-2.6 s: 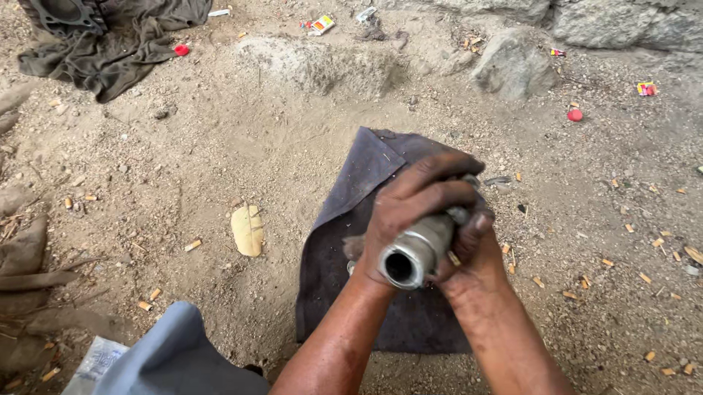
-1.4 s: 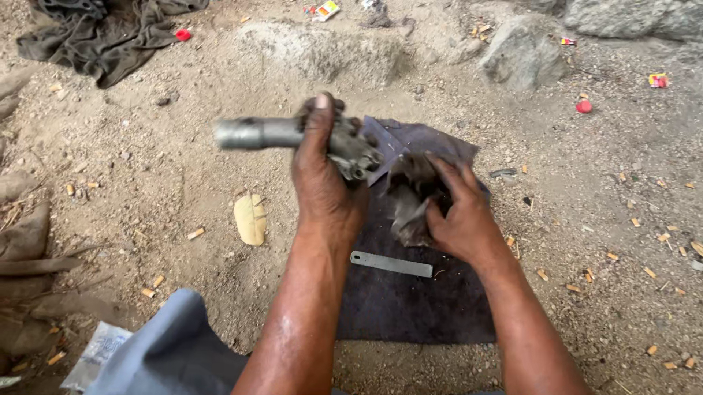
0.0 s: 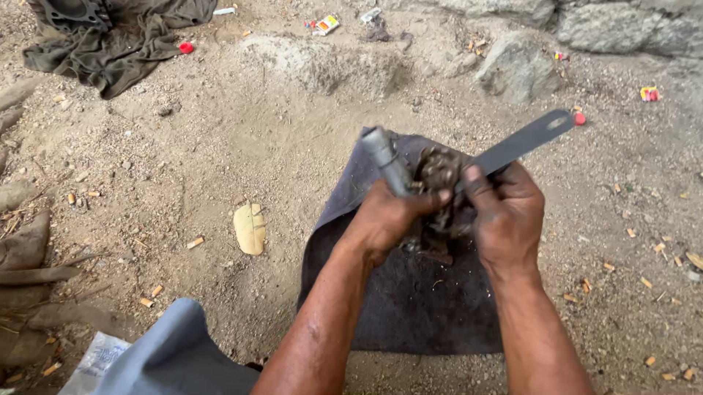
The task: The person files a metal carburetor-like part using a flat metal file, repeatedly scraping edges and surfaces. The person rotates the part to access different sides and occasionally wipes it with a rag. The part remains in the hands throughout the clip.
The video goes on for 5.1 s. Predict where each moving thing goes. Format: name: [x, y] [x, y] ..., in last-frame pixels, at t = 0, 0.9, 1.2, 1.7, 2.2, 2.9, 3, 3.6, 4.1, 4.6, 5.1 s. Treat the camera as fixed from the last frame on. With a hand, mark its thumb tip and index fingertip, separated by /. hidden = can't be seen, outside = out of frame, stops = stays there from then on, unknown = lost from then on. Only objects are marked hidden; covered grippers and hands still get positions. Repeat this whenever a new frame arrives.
silver metal pipe housing with flange: [398, 181] [376, 146] [372, 139] [371, 142] [401, 154] [374, 144] [366, 148] [339, 165] [363, 158] [361, 155] [347, 171]
flat metal hacksaw blade: [514, 147] [480, 230] [479, 222] [475, 232] [485, 229] [460, 219] [493, 229] [474, 234] [484, 210] [495, 211] [520, 204]
left hand: [445, 199]/[441, 191] [403, 152]/[405, 131] [394, 145]/[404, 126] [395, 150]/[405, 131] [421, 168]/[438, 159] [393, 151]/[404, 138] [386, 151]/[405, 139] [380, 148]/[398, 140] [410, 170]/[417, 141] [411, 170]/[421, 149] [289, 133]/[370, 149]
right hand: [471, 174]/[469, 174] [424, 219]/[422, 205] [430, 215]/[423, 207] [423, 224]/[420, 209] [436, 233]/[427, 220] [441, 218]/[432, 214] [419, 229]/[415, 227] [403, 227]/[408, 221] [412, 212]/[426, 209] [420, 208]/[423, 211] [435, 202]/[427, 206]

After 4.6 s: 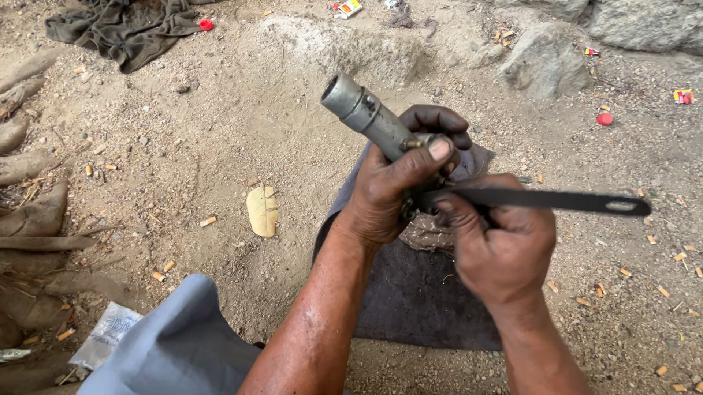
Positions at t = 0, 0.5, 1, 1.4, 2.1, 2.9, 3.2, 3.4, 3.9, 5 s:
silver metal pipe housing with flange: [390, 137] [373, 153] [397, 168] [409, 186] [372, 162] [396, 169] [401, 174] [442, 186] [440, 190] [410, 174]
flat metal hacksaw blade: [536, 200] [565, 193] [596, 185] [609, 181] [450, 209] [384, 266] stops
small reddish-brown sandpaper strip: [451, 252] [451, 252] [451, 252] hidden hidden hidden [420, 209] [472, 185] [470, 188] [420, 218]
left hand: [443, 154]/[452, 134] [317, 110]/[399, 131] [338, 113]/[431, 114] [360, 117]/[444, 141] [347, 121]/[374, 129] [386, 127]/[405, 134] [382, 127]/[374, 126] [446, 153]/[406, 130] [442, 170]/[425, 142] [402, 146]/[409, 147]
right hand: [447, 196]/[449, 200] [463, 190]/[453, 195] [474, 198]/[474, 183] [480, 192]/[471, 192] [445, 229]/[454, 206] [452, 206]/[455, 198] [428, 194]/[433, 170] [483, 169]/[494, 153] [471, 177]/[481, 165] [426, 196]/[432, 187]

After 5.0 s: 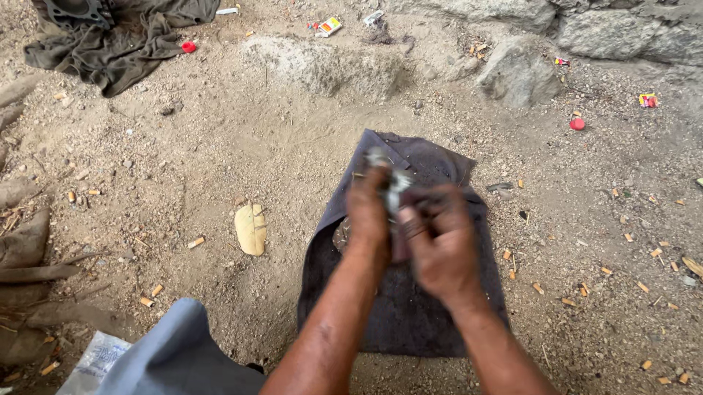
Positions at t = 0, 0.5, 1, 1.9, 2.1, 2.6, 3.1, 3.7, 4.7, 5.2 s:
silver metal pipe housing with flange: [392, 187] [380, 182] [422, 199] [391, 183] [395, 179] [371, 162] [400, 158] [401, 149] [386, 169] [442, 197]
dirty brown patterned rag: [344, 233] [344, 233] [344, 233] [344, 233] [344, 233] [344, 233] [441, 219] [441, 188] [418, 226] [445, 235]
small reddish-brown sandpaper strip: [402, 230] [393, 232] [498, 178] [451, 186] [459, 183] [424, 294] stops
left hand: [382, 160]/[390, 160] [366, 163]/[368, 153] [412, 166]/[427, 135] [391, 148]/[375, 115] [399, 154]/[377, 113] [379, 143]/[372, 123] [415, 156]/[422, 176] [413, 155]/[408, 147] [392, 157]/[393, 153] [454, 208]/[437, 136]
right hand: [407, 209]/[412, 200] [394, 214]/[402, 200] [497, 179]/[505, 169] [443, 198]/[430, 187] [440, 202]/[437, 194] [387, 239]/[388, 229] [458, 195]/[463, 191] [427, 210]/[432, 177] [406, 244]/[403, 235] [443, 193]/[432, 185]

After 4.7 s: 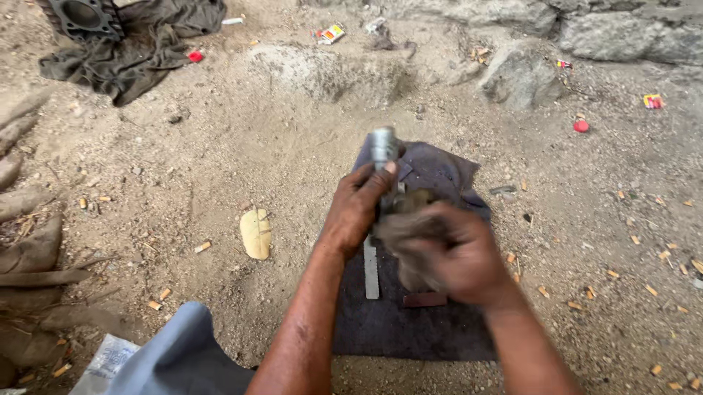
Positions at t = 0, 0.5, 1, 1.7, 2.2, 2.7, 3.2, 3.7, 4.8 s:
silver metal pipe housing with flange: [386, 176] [439, 202] [421, 205] [428, 215] [371, 192] [374, 196] [397, 194] [416, 201] [417, 206]
flat metal hacksaw blade: [370, 263] [370, 263] [370, 263] [370, 263] [370, 263] [506, 228] [547, 194] [465, 221] [466, 228]
dirty brown patterned rag: [412, 230] [441, 240] [433, 232] [471, 198] [392, 209] [400, 208] [418, 200] [440, 184] [449, 180]
left hand: [391, 164]/[392, 160] [451, 213]/[434, 143] [429, 209]/[423, 158] [388, 177]/[425, 138] [328, 154]/[375, 157] [369, 158]/[382, 167] [365, 164]/[408, 178] [390, 170]/[429, 162] [389, 167]/[429, 187]
right hand: [405, 249]/[402, 239] [442, 199]/[431, 190] [427, 205]/[413, 204] [458, 187]/[444, 189] [367, 281]/[387, 277] [462, 238]/[458, 236] [499, 179]/[478, 180] [441, 220]/[442, 208] [442, 227]/[439, 219]

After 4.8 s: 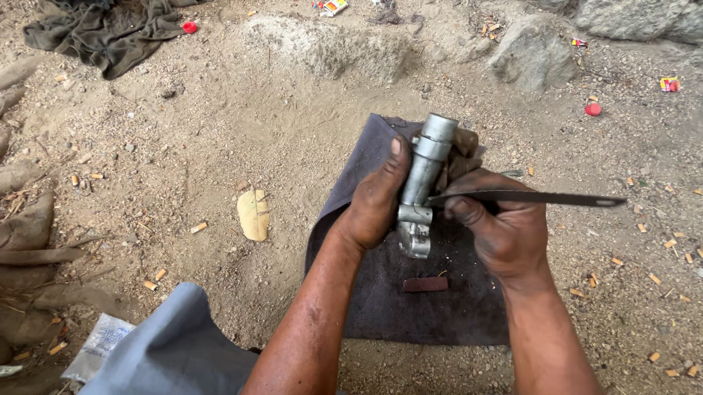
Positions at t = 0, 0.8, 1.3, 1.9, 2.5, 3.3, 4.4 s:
silver metal pipe housing with flange: [423, 187] [425, 187] [432, 197] [427, 190] [429, 191] [422, 182] [412, 175]
flat metal hacksaw blade: [525, 197] [530, 201] [518, 207] [488, 213] [534, 199] [538, 191] [530, 216]
dirty brown patterned rag: [461, 157] [467, 154] [464, 158] [461, 163] [466, 158] [459, 152] [445, 155]
left hand: [395, 143]/[436, 166] [401, 141]/[443, 140] [428, 151]/[445, 164] [419, 141]/[445, 173] [421, 140]/[450, 161] [399, 130]/[447, 147] [385, 119]/[439, 145]
right hand: [451, 208]/[447, 199] [456, 212]/[454, 203] [439, 209]/[439, 195] [433, 203]/[433, 197] [446, 199]/[447, 184] [468, 197]/[456, 186] [460, 209]/[452, 198]

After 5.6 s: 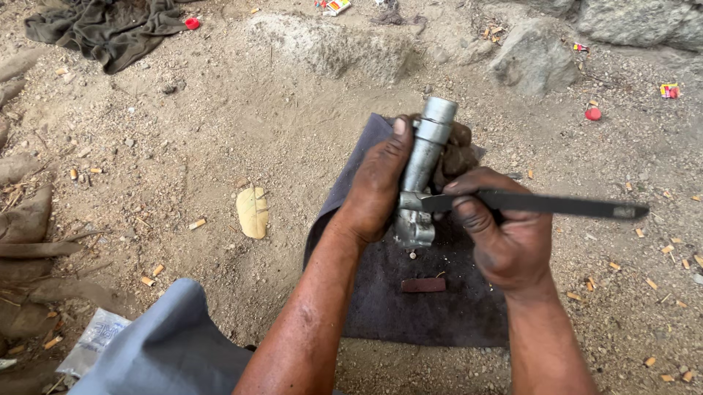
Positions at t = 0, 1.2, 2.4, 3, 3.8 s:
flat metal hacksaw blade: [535, 204] [512, 196] [510, 203] [549, 182] [531, 195]
dirty brown patterned rag: [456, 156] [455, 159] [448, 161] [466, 178] [463, 159]
left hand: [397, 124]/[443, 141] [402, 130]/[440, 149] [397, 125]/[437, 151] [400, 136]/[451, 164] [409, 136]/[444, 173]
right hand: [462, 207]/[450, 199] [452, 208]/[442, 205] [454, 213]/[441, 206] [502, 169]/[492, 162] [453, 200]/[448, 193]

